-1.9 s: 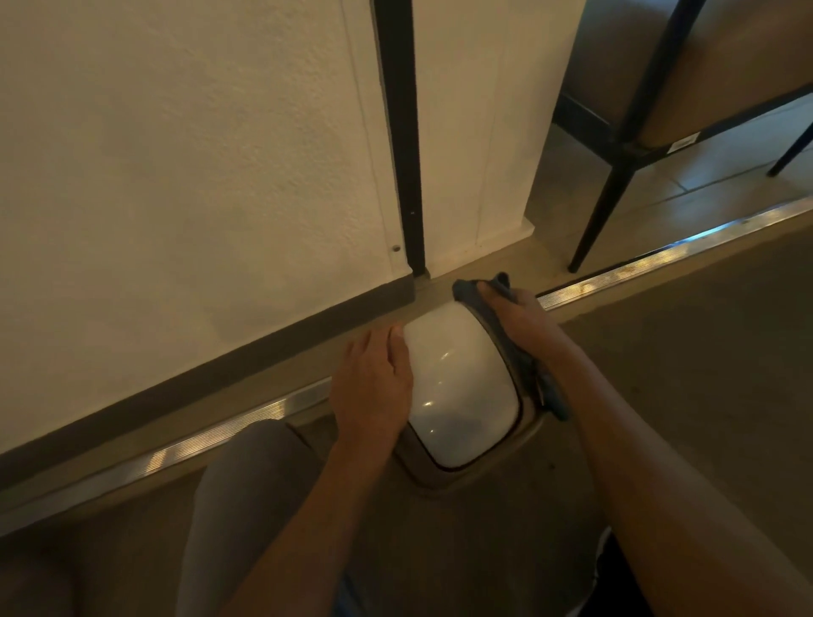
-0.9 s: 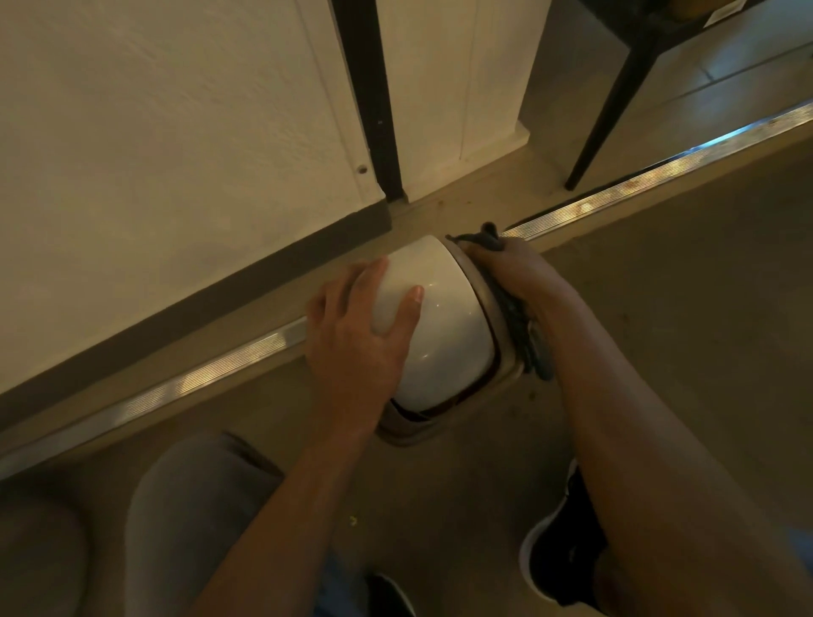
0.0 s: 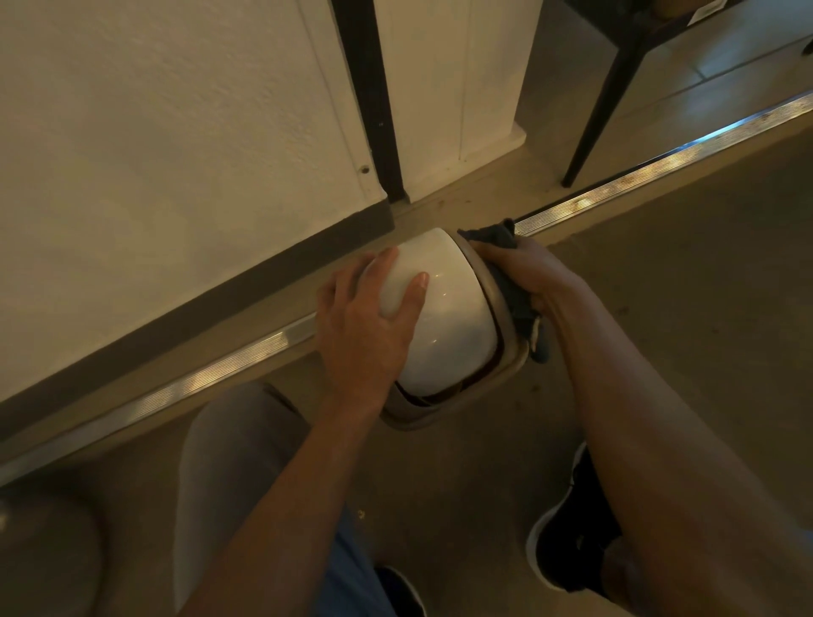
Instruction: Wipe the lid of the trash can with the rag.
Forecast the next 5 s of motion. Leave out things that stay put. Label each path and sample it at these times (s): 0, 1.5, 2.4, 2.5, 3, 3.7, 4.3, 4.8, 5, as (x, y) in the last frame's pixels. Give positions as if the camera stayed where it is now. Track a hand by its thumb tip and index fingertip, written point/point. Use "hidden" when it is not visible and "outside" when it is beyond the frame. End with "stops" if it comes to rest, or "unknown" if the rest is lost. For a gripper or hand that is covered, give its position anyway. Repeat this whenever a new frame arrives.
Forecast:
blue-gray rag: (514, 293) (532, 348) (522, 389) (523, 385) (524, 379) (527, 362) (501, 387) (512, 408) (532, 394)
right hand: (474, 246)/(478, 246) (505, 287)/(507, 302) (526, 333)/(522, 345) (526, 325)/(522, 335) (524, 322)/(524, 331) (519, 299)/(515, 314) (536, 323)/(519, 343) (535, 355)/(525, 367) (549, 340)/(544, 341)

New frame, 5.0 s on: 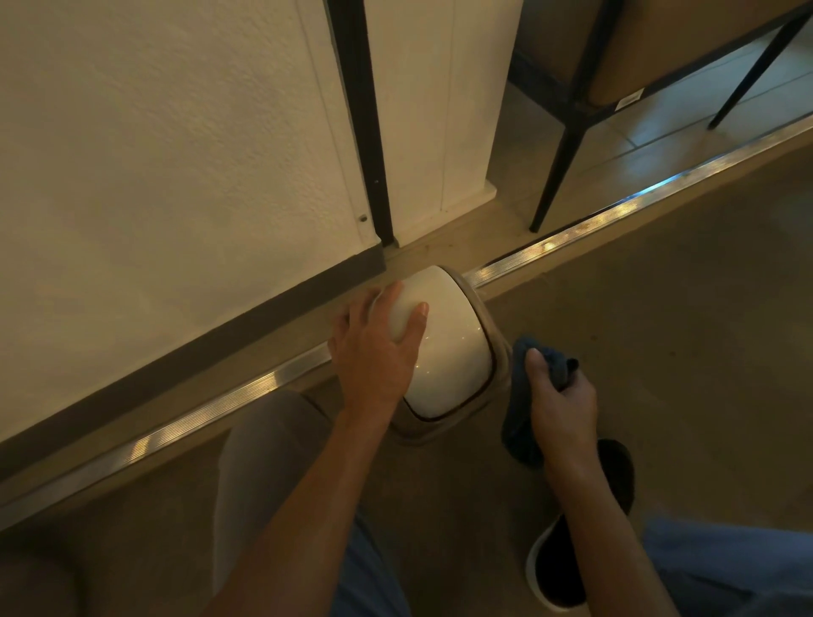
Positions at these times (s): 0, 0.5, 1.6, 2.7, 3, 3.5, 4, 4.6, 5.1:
blue-gray rag: (523, 401) (419, 338) (407, 273) (398, 276) (358, 376) (350, 359) (382, 402) (390, 410) (416, 431)
small brown trash can with white lid: (429, 351) (435, 368) (423, 353) (426, 348) (431, 350) stops
left hand: (422, 308)/(398, 286) (399, 320)/(405, 301) (404, 268)/(410, 286) (392, 268)/(405, 283) (343, 312)/(360, 322) (341, 323)/(351, 334) (359, 373)/(361, 362) (373, 404)/(370, 391) (435, 435)/(403, 436)
right hand: (534, 353)/(529, 355) (405, 296)/(403, 284) (414, 283)/(414, 279) (414, 281)/(415, 283) (415, 283)/(415, 282) (408, 284)/(415, 284) (406, 286)/(409, 289) (407, 288)/(395, 285) (403, 300)/(396, 286)

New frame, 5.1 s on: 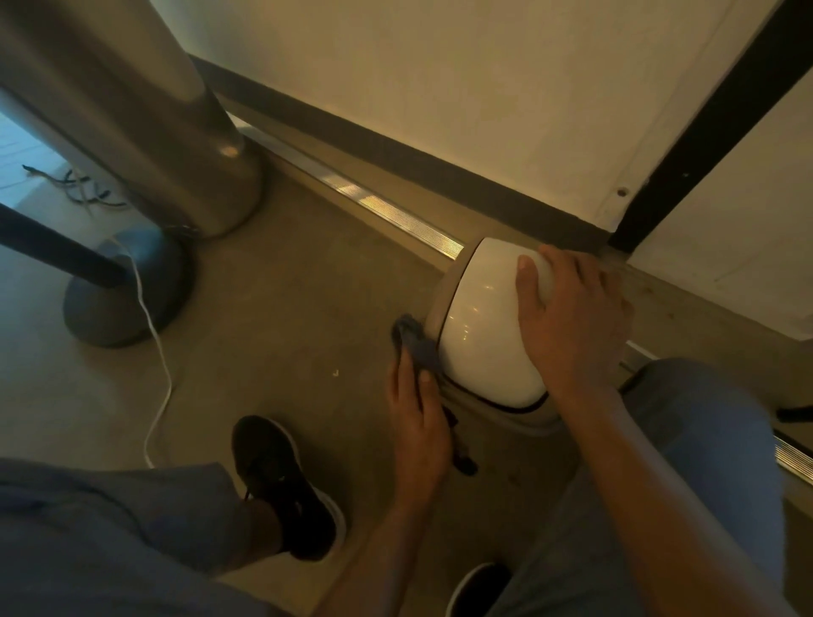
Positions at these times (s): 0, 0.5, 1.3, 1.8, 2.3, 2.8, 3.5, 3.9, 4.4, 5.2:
blue-gray rag: (419, 354) (423, 309) (449, 303) (496, 258) (521, 242) (427, 245) (437, 345) (437, 368) (469, 316) (475, 268)
left hand: (422, 371)/(411, 346) (415, 324)/(431, 314) (457, 338)/(460, 299) (493, 265)/(500, 242) (513, 224)/(511, 249) (534, 229)/(528, 240) (462, 385)/(464, 341) (460, 395)/(473, 372) (489, 341)/(482, 305) (466, 268)/(463, 245)
right hand: (529, 265)/(547, 257) (530, 264)/(544, 254) (533, 266)/(546, 256) (548, 267)/(548, 261) stops

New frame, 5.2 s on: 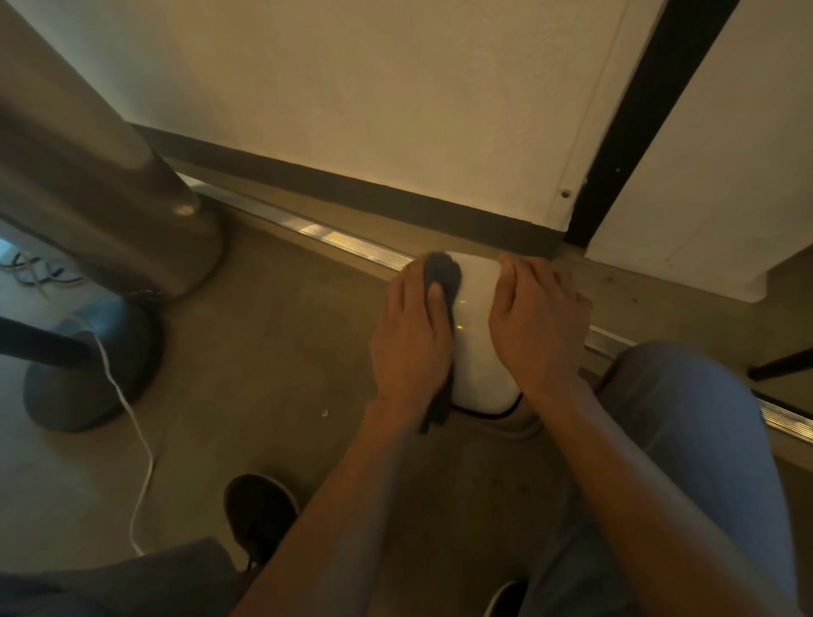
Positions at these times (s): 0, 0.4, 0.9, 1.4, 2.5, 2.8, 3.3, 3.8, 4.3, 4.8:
blue-gray rag: (442, 286) (473, 274) (415, 312) (438, 346) (474, 296) (448, 334) (437, 326) (442, 304) (435, 314) (401, 305)
left hand: (434, 287)/(427, 265) (466, 284)/(465, 261) (466, 239)/(461, 261) (464, 371)/(445, 326) (478, 316)/(471, 275) (453, 241)/(451, 237) (454, 236)/(453, 240) (477, 229)/(463, 246) (474, 235)/(472, 248) (438, 239)/(441, 254)

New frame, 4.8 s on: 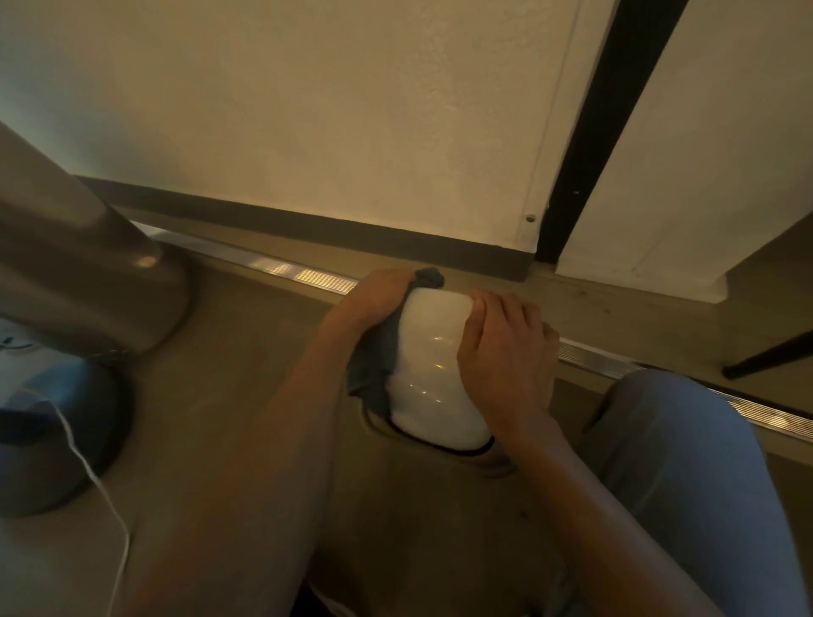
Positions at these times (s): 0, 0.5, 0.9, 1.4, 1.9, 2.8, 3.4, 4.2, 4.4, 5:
blue-gray rag: (381, 346) (385, 352) (378, 353) (380, 406) (388, 416) (373, 430) (457, 473) (448, 440) (416, 342) (453, 281)
left hand: (412, 276)/(416, 290) (406, 276)/(420, 289) (400, 277)/(417, 289) (362, 351)/(378, 349) (365, 391)/(384, 383) (365, 428)/(341, 412) (461, 476)/(450, 451) (451, 448)/(442, 422) (428, 351)/(418, 325) (448, 271)/(440, 279)

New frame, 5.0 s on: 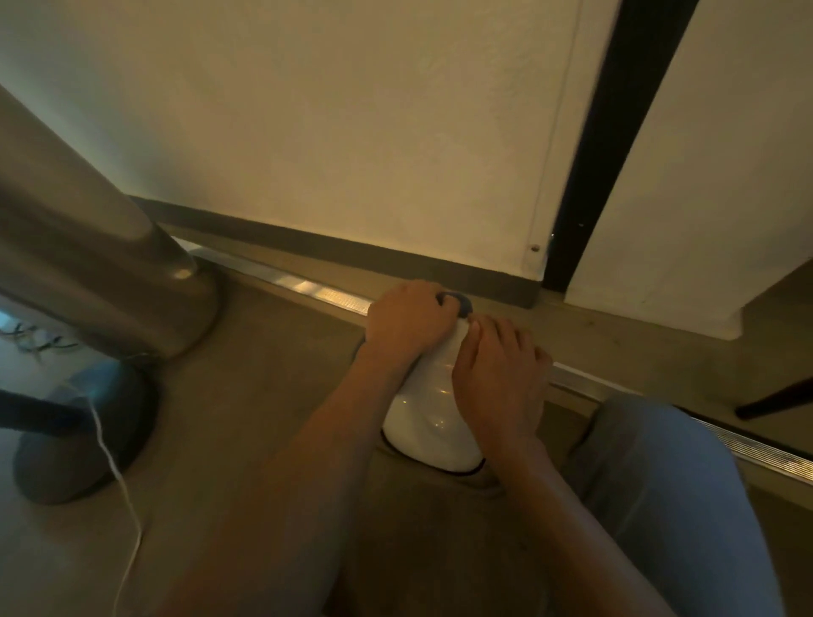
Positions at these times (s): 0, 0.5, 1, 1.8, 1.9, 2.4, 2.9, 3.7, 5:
blue-gray rag: (453, 304) (394, 355) (392, 343) (394, 345) (385, 355) (393, 351) (390, 348) (457, 312) (445, 352)
left hand: (448, 294)/(443, 302) (419, 289)/(418, 297) (460, 294)/(458, 313) (418, 295)/(431, 296) (435, 293)/(436, 311) (433, 288)/(431, 308) (430, 283)/(429, 302) (452, 300)/(457, 303) (428, 346)/(422, 318)
right hand: (477, 332)/(474, 328) (474, 336)/(474, 325) (476, 334)/(473, 327) (474, 334)/(473, 325) (474, 335)/(474, 328) (475, 335)/(473, 330) (476, 335)/(474, 330) (480, 334)/(475, 335) (535, 383)/(518, 352)

